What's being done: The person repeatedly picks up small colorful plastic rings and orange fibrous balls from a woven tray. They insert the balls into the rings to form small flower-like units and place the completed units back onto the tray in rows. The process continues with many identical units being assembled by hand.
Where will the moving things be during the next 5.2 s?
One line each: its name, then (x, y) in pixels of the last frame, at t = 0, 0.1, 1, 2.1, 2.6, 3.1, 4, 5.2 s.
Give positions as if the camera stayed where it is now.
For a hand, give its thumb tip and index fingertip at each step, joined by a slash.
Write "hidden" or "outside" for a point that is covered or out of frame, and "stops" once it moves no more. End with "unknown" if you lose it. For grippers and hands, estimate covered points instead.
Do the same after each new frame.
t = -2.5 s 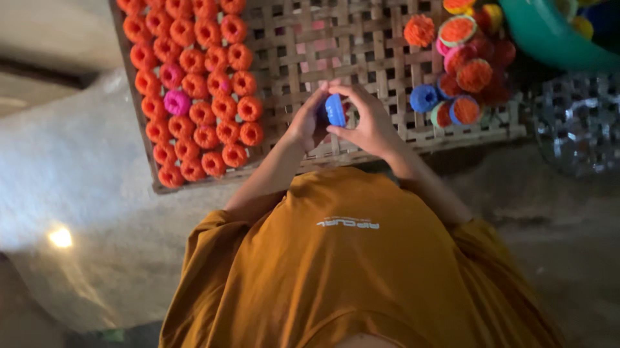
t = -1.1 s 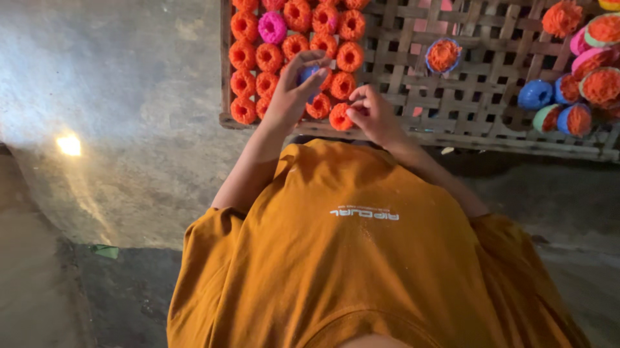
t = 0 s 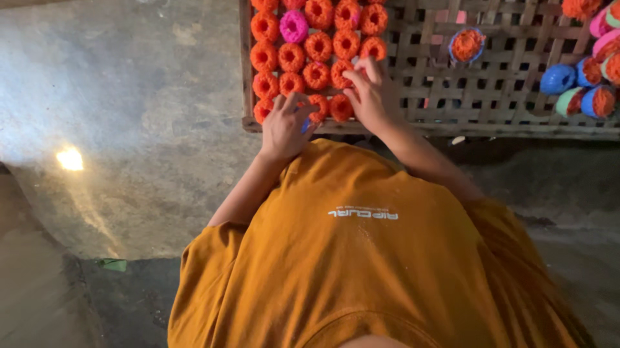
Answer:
blue plastic mold: (304, 126) (309, 122) (332, 112) (313, 17) (300, 5) (368, 12) (349, 7) outside
blue plastic mold: (467, 45) (467, 45) (441, 72) (332, 4) outside outside (366, 3) outside
orange ridged ring: (467, 44) (467, 44) (450, 75) outside outside outside stops
orange ridged ring: hidden hidden hidden outside outside outside (393, 4) (425, 10)
left hand: (316, 127)/(318, 110) (316, 124)/(317, 111) (326, 87)/(339, 81) (317, 2)/outside outside outside (372, 5)/outside outside
right hand: (347, 91)/(352, 81) (347, 88)/(348, 81) (416, 76)/(435, 34) outside outside outside outside outside

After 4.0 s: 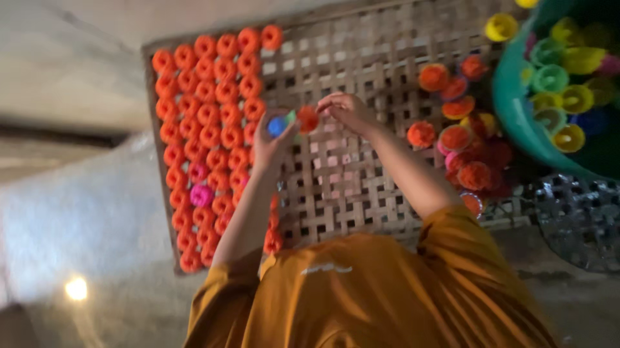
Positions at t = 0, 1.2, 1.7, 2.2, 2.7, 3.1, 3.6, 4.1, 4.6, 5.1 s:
blue plastic mold: (277, 126) (440, 46) (580, 121) (580, 121) hidden hidden hidden hidden hidden hidden
blue plastic mold: (283, 124) (441, 49) (574, 120) (574, 120) hidden hidden hidden hidden hidden hidden
light green plastic mold: (292, 119) (464, 41) (601, 81) (601, 81) hidden hidden hidden hidden hidden hidden
orange ridged ring: (307, 119) (328, 121) stops
empty yellow plastic mold: (501, 27) (546, 26) hidden hidden hidden hidden hidden hidden hidden hidden
blue plastic mold: (471, 69) (471, 69) (471, 60) (368, 95) (301, 157) (304, 148) (318, 170) (305, 164) (285, 145) (291, 139)
orange ridged ring: (473, 67) (473, 67) (472, 61) (387, 108) (308, 152) (324, 133) (336, 100) (348, 66) stops
yellow plastic mold: (433, 78) (433, 78) (433, 78) (372, 113) (338, 192) (338, 192) (320, 171) (307, 167) (287, 136) (292, 127)
orange ridged ring: (433, 76) (433, 76) (433, 76) (375, 109) (335, 194) (335, 194) (326, 172) (313, 168) (329, 46) (324, 37)
blue plastic mold: (453, 89) hidden (458, 79) (369, 144) (330, 232) stops
orange ridged ring: (453, 87) hidden (461, 78) (370, 142) (329, 231) stops
left hand: (295, 121)/(285, 114) (446, 17)/(456, 24) (434, 16)/(446, 15) (321, 111)/(331, 110) (292, 141)/(308, 132) (295, 139)/(304, 129) (312, 152)/(321, 146) (311, 154)/(313, 145) (292, 137)/(288, 129) (296, 131)/(294, 124)
right hand: (330, 103)/(325, 104) (571, 12)/(569, 19) (461, 84)/(476, 59) (362, 126)/(363, 110) (332, 159)/(327, 149) (335, 135)/(332, 121) (328, 182)/(330, 148) (329, 162)/(330, 150) (337, 43)/(344, 30) (327, 39)/(335, 24)

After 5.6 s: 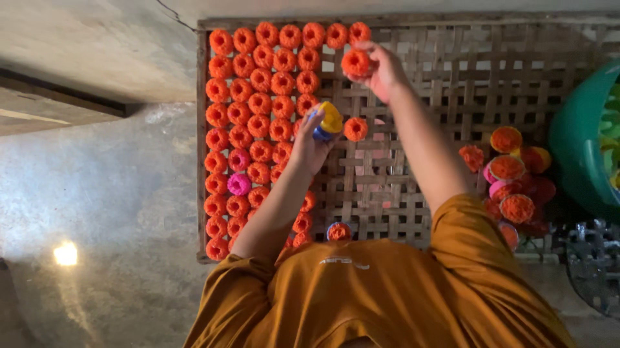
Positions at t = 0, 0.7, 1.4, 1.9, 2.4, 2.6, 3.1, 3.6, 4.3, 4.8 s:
orange ridged ring: (356, 129) (356, 129) (373, 63) (367, 42) stops
blue plastic mold: (323, 128) (305, 138) (299, 144) (292, 147) (281, 147) (296, 161) (313, 167) (306, 159) (289, 157) (326, 168)
orange ridged ring: (356, 63) (339, 60) (347, 44) stops
yellow plastic mold: (330, 118) (308, 124) (306, 131) (295, 129) (282, 128) (299, 147) (313, 163) (307, 157) (297, 151) (349, 168)
orange ridged ring: (359, 34) (359, 34) (359, 34) (376, 30) hidden hidden hidden hidden (367, 21) hidden
blue plastic mold: (338, 232) (338, 232) (338, 232) (338, 232) (338, 194) (334, 165) (323, 165) (317, 159) (302, 153) (348, 165)
orange ridged ring: (338, 232) (338, 232) (338, 232) (338, 232) (340, 193) (337, 170) (329, 167) (332, 152) (338, 58) (331, 61)
yellow mold with orange filling: (506, 139) (506, 139) (506, 139) (506, 139) (506, 139) (506, 139) (506, 139) (506, 139) (506, 139) (504, 111)
left hand: (319, 113)/(321, 106) (300, 121)/(304, 113) (291, 128)/(296, 120) (283, 133)/(286, 124) (274, 136)/(276, 127) (298, 150)/(298, 141) (321, 163)/(326, 155) (316, 153)/(311, 145) (296, 152)/(291, 146) (322, 157)/(326, 148)
right hand: (362, 51)/(360, 46) (343, 53)/(353, 56) (376, 62)/(382, 54) (385, 25)/(389, 26) (344, 200)/(331, 173) (340, 183)/(334, 163) (335, 178)/(333, 167) (349, 146)/(344, 141) (339, 52)/(348, 55) (470, 115)/(492, 95)

